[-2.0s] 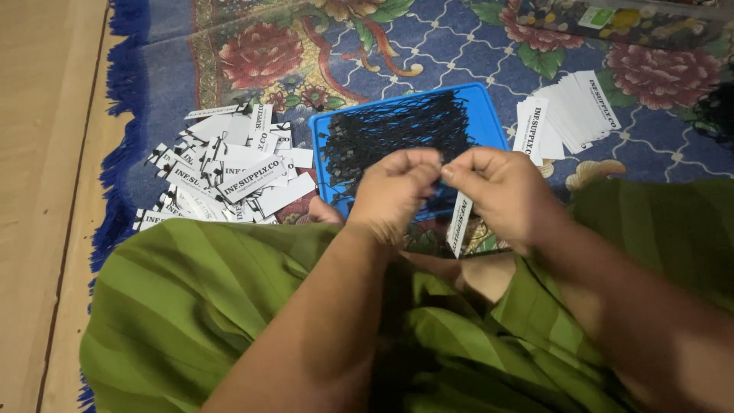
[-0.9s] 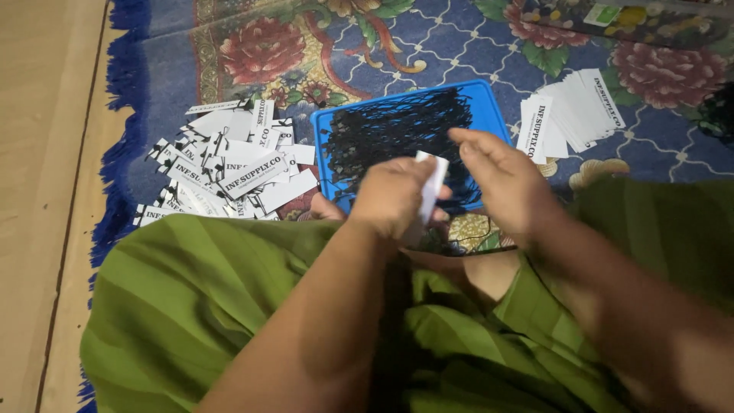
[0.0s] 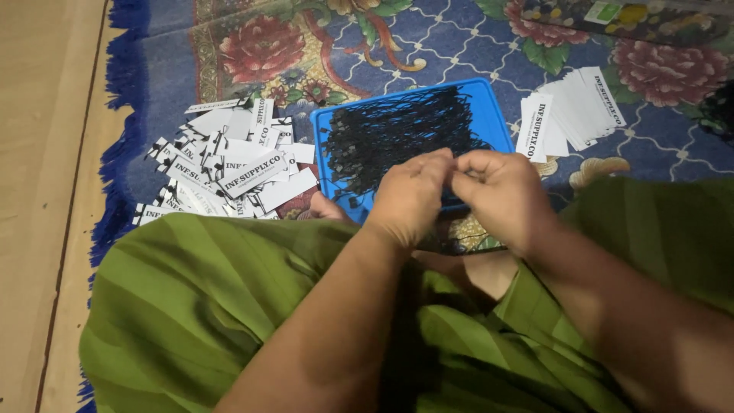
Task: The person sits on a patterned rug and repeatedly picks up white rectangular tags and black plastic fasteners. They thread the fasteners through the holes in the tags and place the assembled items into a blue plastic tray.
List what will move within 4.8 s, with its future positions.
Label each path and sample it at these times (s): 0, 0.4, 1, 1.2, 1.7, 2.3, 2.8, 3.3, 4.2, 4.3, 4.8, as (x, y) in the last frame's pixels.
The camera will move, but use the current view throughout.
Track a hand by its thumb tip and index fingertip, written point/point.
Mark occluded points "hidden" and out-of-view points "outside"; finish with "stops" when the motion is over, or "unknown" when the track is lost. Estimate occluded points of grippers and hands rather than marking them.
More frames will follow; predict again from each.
white printed tag: (435, 180) (438, 172) (438, 188) (439, 201) (437, 199) (443, 202) (432, 198) (443, 199) (436, 194) (436, 194) (434, 181)
black string fastener: hidden (446, 151) (455, 152) (453, 153) (447, 156) (461, 161) (450, 163) (454, 159) (439, 176) (441, 178) (432, 163)
left hand: (449, 164)/(452, 161) (481, 161)/(456, 158) (439, 156)/(442, 157) (455, 161)/(446, 161) (441, 161)/(434, 159) (458, 163)/(446, 163) (439, 161)/(436, 162) (463, 172)/(445, 164) (450, 204)/(444, 197) (452, 205)/(444, 199) (442, 175)/(439, 180)
right hand: (454, 176)/(449, 179) (469, 141)/(465, 172) (457, 162)/(456, 162) (464, 164)/(458, 163) (456, 160)/(452, 159) (451, 164)/(455, 169) (456, 166)/(459, 167) (456, 164)/(450, 161) (452, 189)/(447, 180) (450, 186)/(449, 178) (450, 167)/(452, 169)

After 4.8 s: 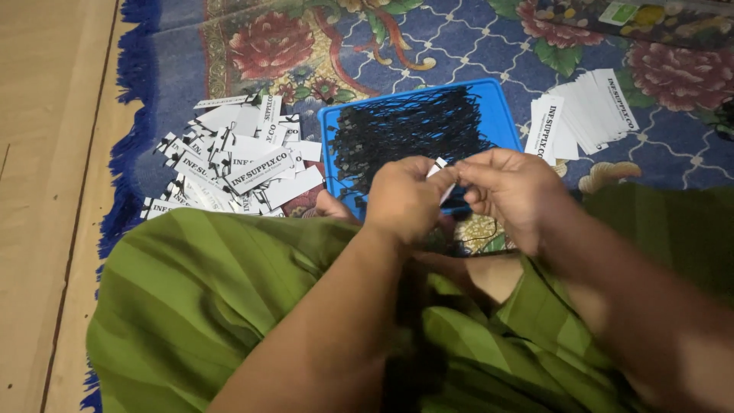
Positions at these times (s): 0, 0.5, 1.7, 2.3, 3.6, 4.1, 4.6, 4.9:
white printed tag: (442, 181) (425, 207) (358, 119) (264, 192) stops
black string fastener: (440, 163) (435, 179) hidden hidden hidden hidden hidden hidden
left hand: (451, 175)/(447, 180) (429, 165)/(433, 175) (374, 171)/(369, 169) (428, 180)/(418, 177) (451, 182)/(450, 191) (431, 190)/(432, 192) (368, 159)/(375, 165) (438, 227)/(450, 224)
right hand: (458, 167)/(460, 170) (442, 185)/(442, 181) (477, 168)/(479, 171) (508, 179)/(518, 155) (488, 147)/(498, 130) (533, 140)/(544, 117) (486, 164)/(479, 170) (560, 109)/(562, 118)

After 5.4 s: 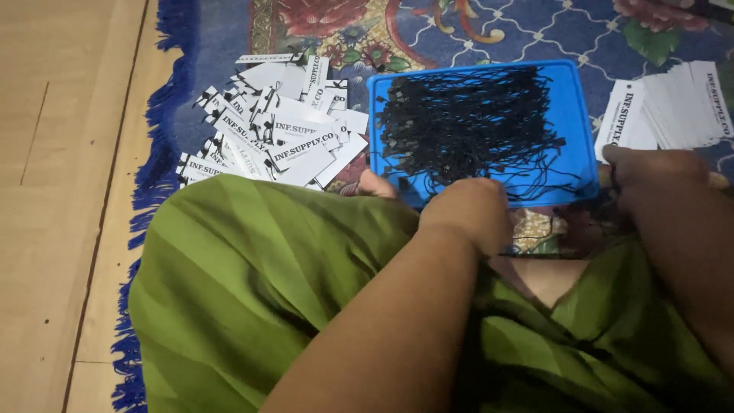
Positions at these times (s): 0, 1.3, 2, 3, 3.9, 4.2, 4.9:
white printed tag: (619, 118) (579, 89) (474, 167) (510, 222) (520, 211) (501, 220) (484, 213)
black string fastener: hidden hidden hidden hidden (505, 162) (500, 176) (503, 162)
left hand: (504, 223)/(490, 220) (495, 167)/(481, 172) (476, 158)/(467, 157) (513, 188)/(516, 177) (491, 167)/(497, 181) (485, 169)/(478, 182) (483, 173)/(481, 169)
right hand: (612, 157)/(640, 172) (592, 146)/(584, 146) (535, 195)/(528, 188) (521, 180)/(517, 175) (518, 173)/(512, 165) (504, 193)/(494, 173) (533, 155)/(540, 151)

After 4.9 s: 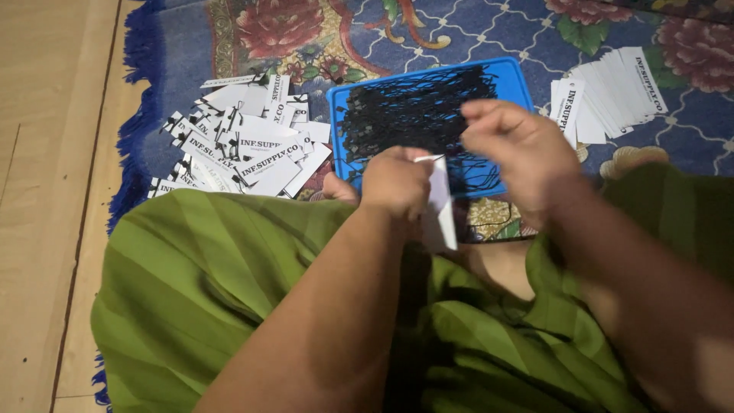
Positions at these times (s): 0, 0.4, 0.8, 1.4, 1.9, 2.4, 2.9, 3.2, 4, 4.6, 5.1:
white printed tag: (440, 203) (425, 193) (428, 193) (434, 195) (438, 193) (444, 175) (439, 174) (443, 138) (453, 176) (451, 176) (457, 180)
black string fastener: (445, 151) (438, 164) (441, 160) (445, 151) (449, 144) (450, 152) (450, 132) (442, 128) (463, 128) (457, 132) (457, 132)
left hand: (431, 165)/(431, 161) (421, 153)/(428, 150) (451, 128)/(455, 160) (440, 143)/(448, 157) (439, 138)/(446, 145) (440, 155)/(451, 168) (429, 135)/(442, 137) (427, 132)/(443, 141) (443, 125)/(468, 138) (447, 136)/(471, 147) (448, 131)/(472, 161)
right hand: (464, 142)/(469, 137) (447, 175)/(447, 164) (433, 169)/(429, 175) (450, 164)/(453, 167) (461, 154)/(458, 150) (456, 159)/(453, 155) (461, 143)/(466, 143) (455, 135)/(457, 125) (488, 141)/(482, 146) (475, 143)/(474, 145) (472, 144)/(468, 145)

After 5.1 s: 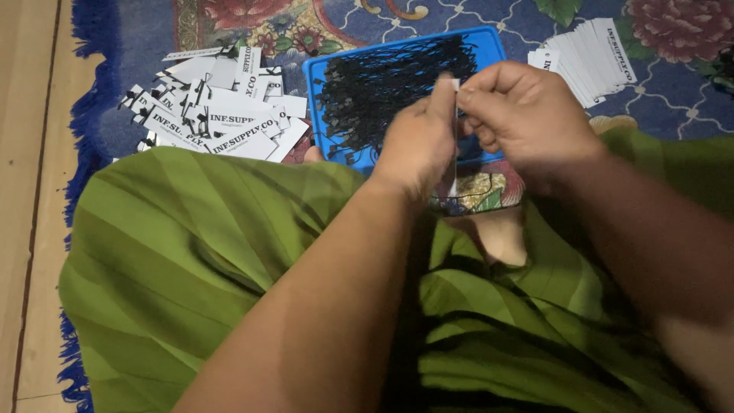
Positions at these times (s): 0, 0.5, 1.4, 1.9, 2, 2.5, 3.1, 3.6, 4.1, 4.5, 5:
white printed tag: (452, 140) (444, 139) (449, 114) (454, 161) (464, 162) (468, 153) (459, 159) (469, 123) (374, 69) (240, 99) (240, 99)
left hand: (444, 86)/(465, 122) (430, 92)/(449, 93) (456, 118)/(458, 121) (437, 97)/(445, 98) (434, 96)/(444, 99) (436, 97)/(447, 101) (449, 99)/(443, 100) (457, 114)/(458, 97) (382, 125)/(362, 112) (382, 112)/(372, 112) (421, 156)/(424, 154)
right hand: (466, 101)/(462, 103) (462, 110)/(461, 109) (470, 104)/(467, 110) (460, 118)/(459, 113) (463, 116)/(461, 114) (464, 106)/(463, 115) (474, 101)/(468, 107) (485, 93)/(485, 98) (495, 98)/(498, 84) (463, 155)/(458, 148) (467, 137)/(471, 134)

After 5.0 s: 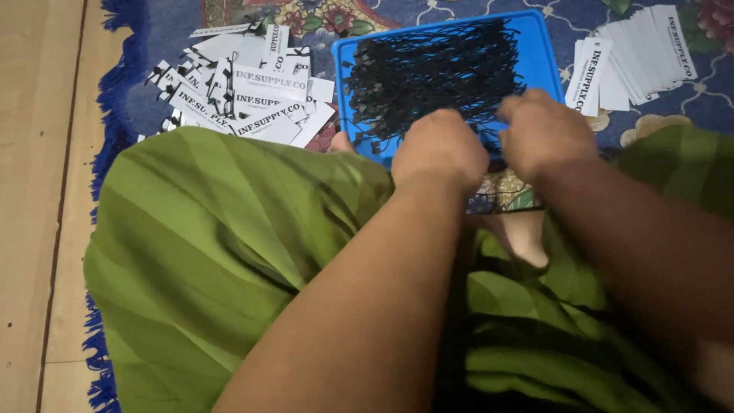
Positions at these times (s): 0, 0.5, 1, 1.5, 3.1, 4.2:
white printed tag: (588, 76) (588, 76) (588, 76) (588, 76) (588, 76) (512, 93)
left hand: (456, 149)/(458, 146) (459, 155)/(448, 147) (463, 169)/(440, 142) (430, 107)/(428, 97) (464, 115)/(448, 116) (472, 85)/(448, 93)
right hand: (504, 129)/(507, 126) (473, 148)/(455, 141) (462, 158)/(438, 141) (484, 119)/(474, 112) (618, 128)/(629, 109) (516, 134)/(526, 129)

